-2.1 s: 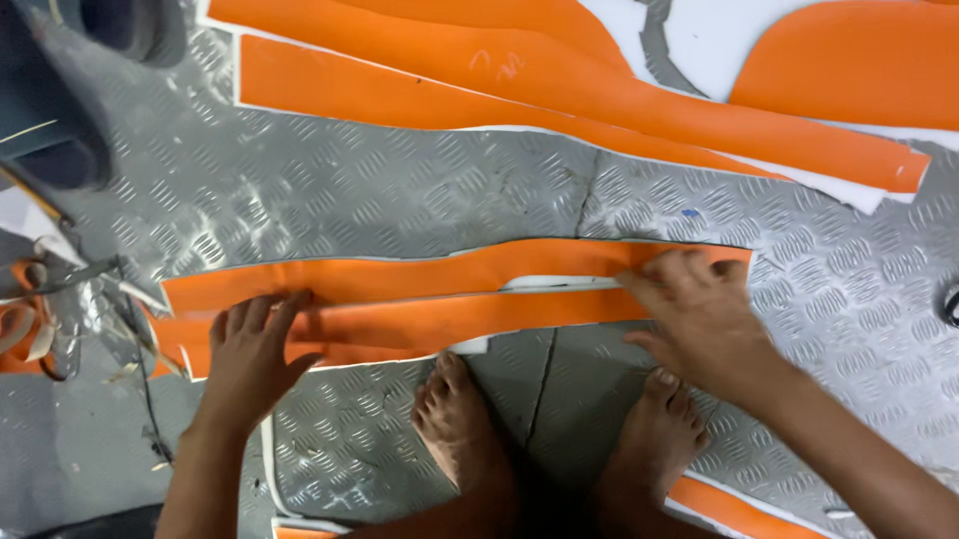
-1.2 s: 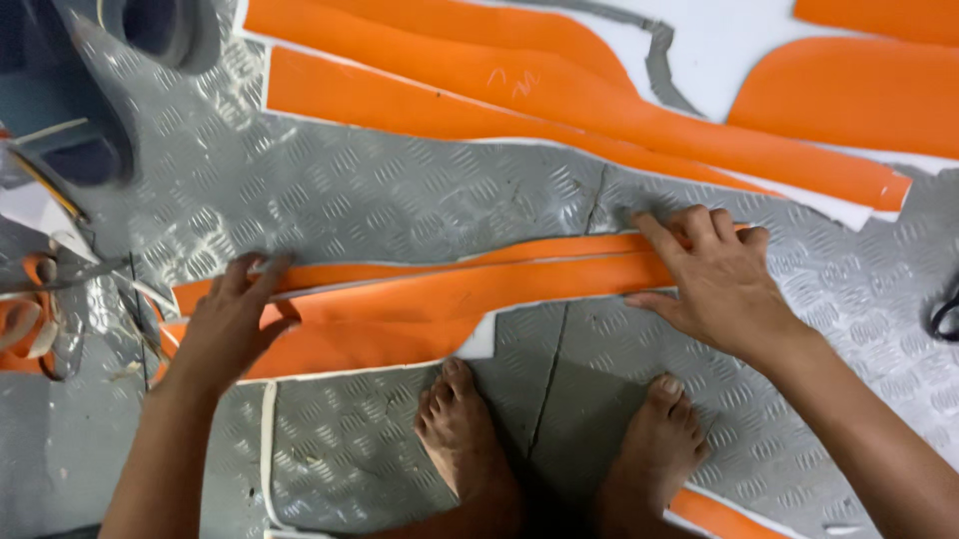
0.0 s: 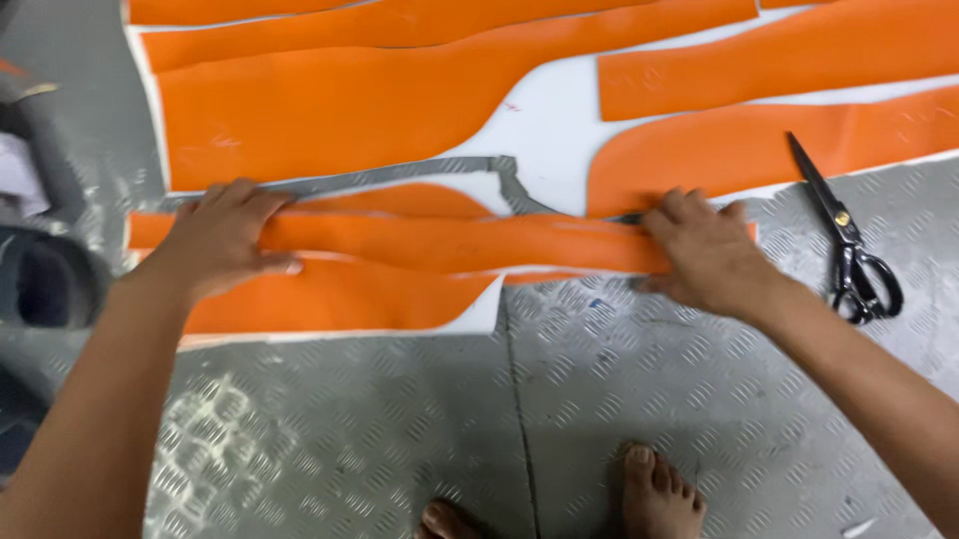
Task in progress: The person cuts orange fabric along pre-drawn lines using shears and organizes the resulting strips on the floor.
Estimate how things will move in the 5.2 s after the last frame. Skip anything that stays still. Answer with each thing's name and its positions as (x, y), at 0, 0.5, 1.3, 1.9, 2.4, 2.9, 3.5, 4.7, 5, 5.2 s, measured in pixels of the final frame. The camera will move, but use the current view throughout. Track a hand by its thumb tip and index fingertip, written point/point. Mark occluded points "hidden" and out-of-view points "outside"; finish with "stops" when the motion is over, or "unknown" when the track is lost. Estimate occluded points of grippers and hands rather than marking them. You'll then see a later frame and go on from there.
bundle of orange foam-backed strips: (442, 258) (473, 311) (378, 448) outside (238, 519) (238, 519) hidden hidden hidden hidden
stack of long orange strips: (427, 202) (426, 265) (404, 314) hidden hidden hidden hidden hidden hidden hidden
black tailor's shears: (844, 228) (844, 228) (844, 228) (844, 228) (844, 228) (785, 317) (827, 384) (818, 440) stops
narrower curved orange strip on white foam: (779, 147) (779, 147) (779, 147) (779, 147) (779, 147) (779, 147) (779, 147) (779, 147) (800, 240) (795, 233)
left hand: (293, 274)/(283, 198) (314, 318)/(301, 247) (296, 476)/(270, 407) (247, 504)/(209, 435) (238, 470)/(224, 397) (563, 362)/(595, 300) (734, 257)/(759, 230) (775, 237)/(779, 238) (795, 265)/(802, 237) (790, 259)/(802, 228)
right hand: (645, 293)/(646, 217) (668, 351)/(650, 300) (616, 320)/(578, 276) (512, 340)/(477, 306) (839, 392)/(888, 373) (798, 378)/(811, 364) (795, 441)/(818, 435) (855, 265)/(863, 233) (846, 234)/(850, 224) (865, 226)/(875, 216)

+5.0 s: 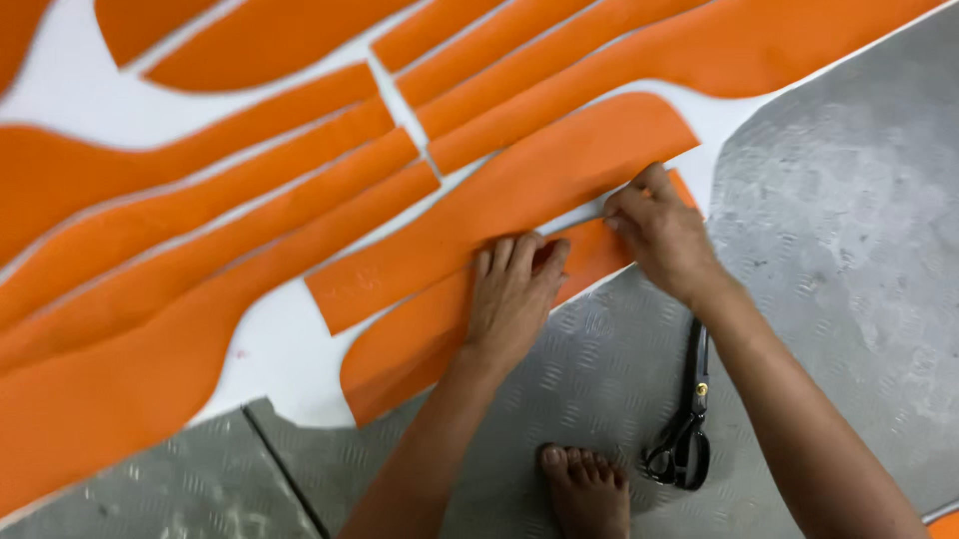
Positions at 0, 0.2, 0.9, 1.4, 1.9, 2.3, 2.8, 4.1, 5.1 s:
black tailor's shears: (698, 397) (698, 397) (662, 396) (679, 388) (743, 300) (730, 231) (750, 182) (857, 110) (894, 199)
narrower curved orange strip on white foam: (517, 292) (520, 278) (471, 302) stops
left hand: (568, 280)/(564, 248) (564, 273)/(561, 239) (600, 269)/(601, 219) (602, 261)/(589, 209) (599, 263)/(586, 215) (599, 263)/(585, 215) (595, 256)/(584, 207) (598, 247)/(591, 193) (594, 246)/(586, 193)
right hand: (614, 222)/(613, 211) (630, 206)/(634, 193) (627, 449)/(656, 415) (657, 467)/(670, 442) (789, 366)/(731, 356) (761, 288)/(727, 286) (785, 238)/(760, 240) (859, 186)/(825, 198) (922, 236)/(875, 244)

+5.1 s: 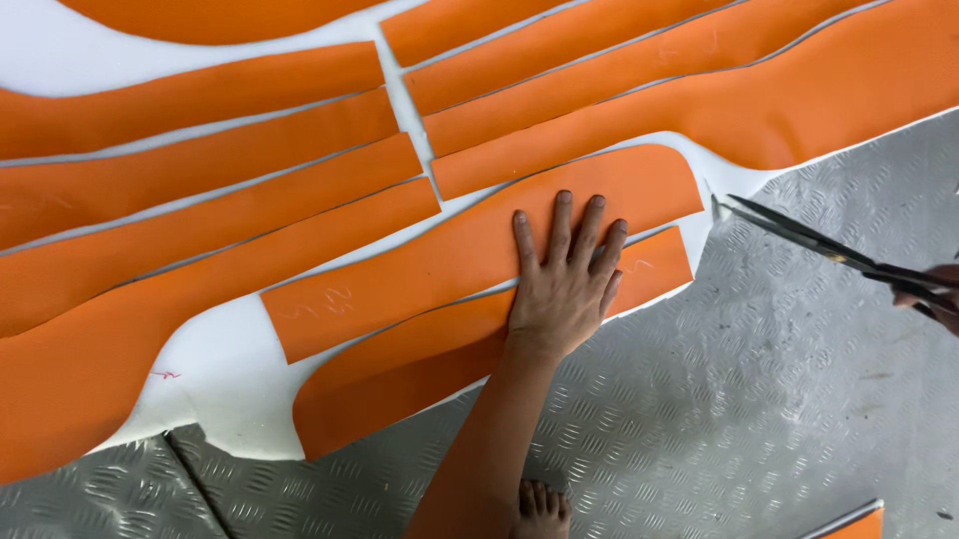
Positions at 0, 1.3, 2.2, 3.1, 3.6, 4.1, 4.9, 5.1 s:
black tailor's shears: (847, 259) (776, 187) hidden hidden hidden hidden (700, 117) (676, 119)
right hand: (893, 299)/(841, 299) (829, 234)/(779, 229) unknown

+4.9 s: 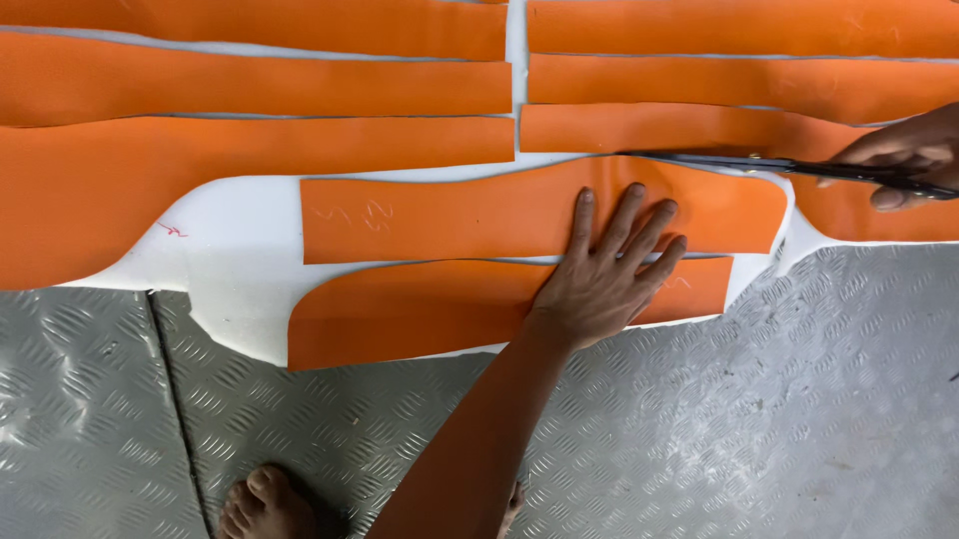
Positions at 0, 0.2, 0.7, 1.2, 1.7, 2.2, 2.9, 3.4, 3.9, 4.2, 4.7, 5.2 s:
black tailor's shears: (767, 165) (745, 158) (708, 140) (658, 138) (607, 144) (552, 141) (532, 145) (480, 131) (463, 60) (435, 73) (354, 134) (335, 136)
left hand: (659, 286)/(675, 237) (657, 283)/(672, 239) (661, 275)/(665, 233) (655, 271)/(662, 230) (655, 265)/(660, 225) (656, 264)/(661, 228) (538, 299)/(540, 254) (539, 296)/(538, 254) (536, 286)/(533, 250) (536, 287)/(534, 253) (537, 282)/(531, 250) (527, 295)/(530, 252)
right hand: (854, 202)/(810, 178) (844, 195)/(802, 169) (805, 172)/(769, 145) (761, 170)/(727, 138) (708, 174)/(682, 145) (636, 178)/(622, 150) (611, 172)/(604, 164) (577, 144)/(558, 144) (586, 102)/(566, 95) (549, 95)/(534, 85) (444, 113)/(441, 92) (445, 144)/(421, 133)

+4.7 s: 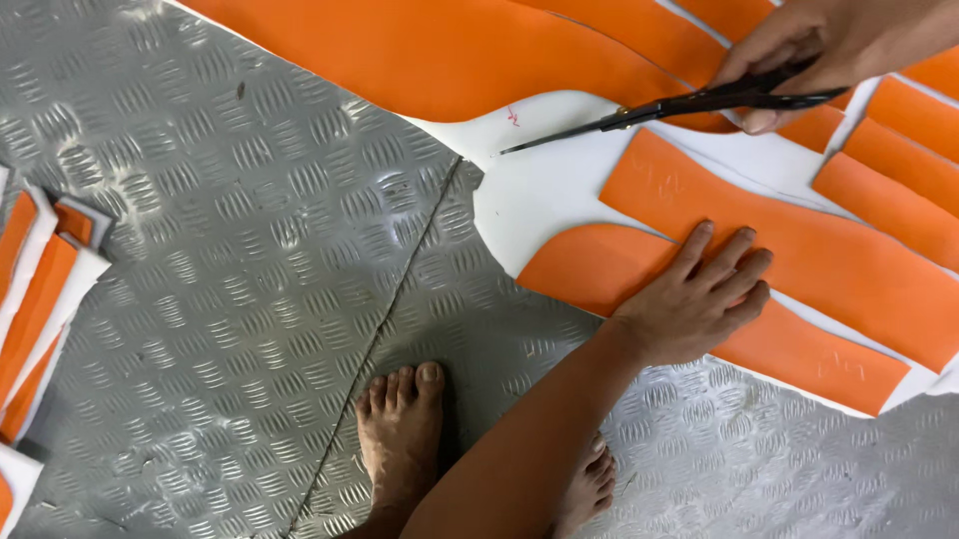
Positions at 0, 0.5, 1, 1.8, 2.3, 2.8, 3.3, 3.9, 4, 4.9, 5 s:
black tailor's shears: (641, 114) (666, 107) (908, 341) outside outside outside (835, 516) (800, 475) (808, 476) (776, 453) (772, 446)
wider curved orange strip on white foam: (794, 252) (776, 251) (772, 282) (742, 319) (714, 327) stops
narrower curved orange strip on white foam: (712, 314) (707, 319) (696, 343) (688, 373) (670, 382) stops
left hand: (738, 314)/(751, 284) (722, 321)/(752, 285) (716, 355)/(761, 318) (741, 458)/(787, 435) (731, 467)/(769, 444) (723, 467)/(766, 444) (718, 462)/(762, 441) (712, 433)/(756, 385) (710, 433)/(755, 380) (626, 366)/(713, 305) (626, 362)/(714, 301)
right hand: (750, 131)/(741, 113) (774, 156)/(737, 138) (916, 430)/(857, 397) outside outside outside outside outside/(840, 521) outside/(843, 522) (827, 524)/(810, 497) (822, 522)/(803, 489)

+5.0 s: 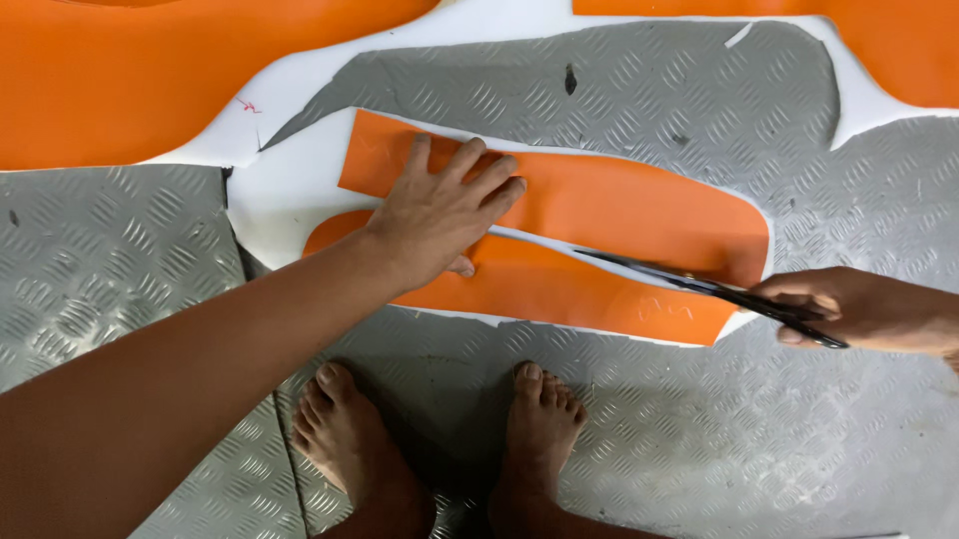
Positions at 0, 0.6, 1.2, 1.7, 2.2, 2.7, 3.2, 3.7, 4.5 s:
black tailor's shears: (701, 284) (642, 272) (616, 265) (576, 256) (535, 245) (482, 241) (437, 242) (390, 235) (710, 101)
wider curved orange strip on white foam: (560, 199) (560, 199) (560, 199) (560, 199) (560, 199) (560, 199) (560, 199) (560, 199) (562, 177)
left hand: (464, 279)/(513, 178) (504, 356)/(531, 332) (502, 347)/(534, 317) (504, 354)/(532, 324) (501, 354)/(529, 325) (498, 363)/(527, 330) (503, 367)/(527, 332) (500, 362)/(524, 328) (503, 246)/(536, 215)
right hand: (765, 341)/(748, 313) (716, 317)/(698, 302) (678, 304)/(662, 292) (632, 304)/(622, 286) (593, 298)/(598, 283) (538, 290)/(535, 267) (493, 284)/(485, 272) (443, 277)/(443, 263) (701, 185)/(710, 157)

